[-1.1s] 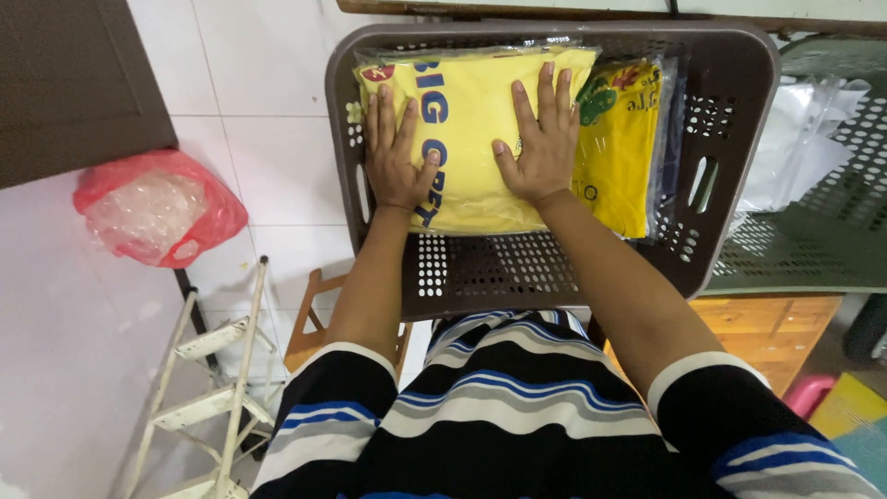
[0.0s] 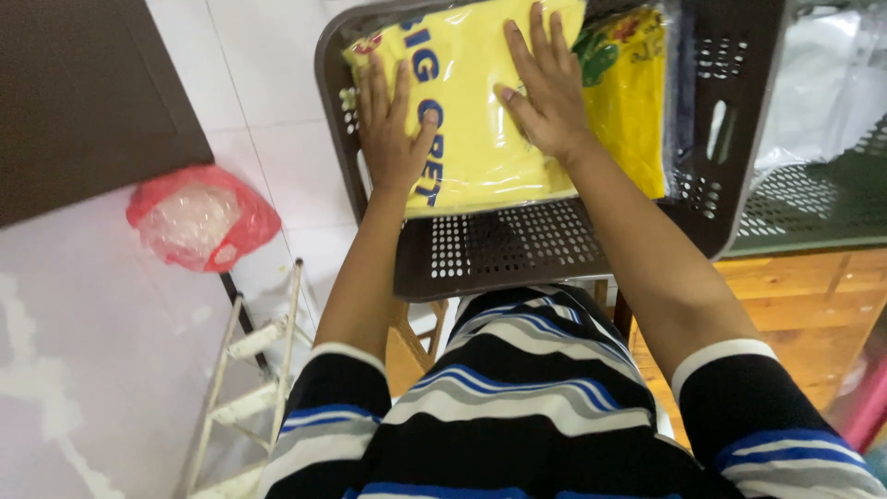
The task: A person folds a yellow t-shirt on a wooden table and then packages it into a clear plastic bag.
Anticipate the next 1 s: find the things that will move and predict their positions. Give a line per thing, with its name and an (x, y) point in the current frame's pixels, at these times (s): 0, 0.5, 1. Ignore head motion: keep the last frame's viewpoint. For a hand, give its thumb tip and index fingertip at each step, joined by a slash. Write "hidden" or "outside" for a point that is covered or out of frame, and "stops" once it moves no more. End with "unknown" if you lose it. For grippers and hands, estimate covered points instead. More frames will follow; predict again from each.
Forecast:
yellow t-shirt with blue lettering in a clear plastic bag: (471, 107) (485, 116) (501, 114)
left hand: (430, 109)/(401, 61) (503, 224)/(513, 180) (498, 216)/(514, 185)
right hand: (498, 92)/(518, 21) (515, 199)/(491, 187) (528, 190)/(508, 170)

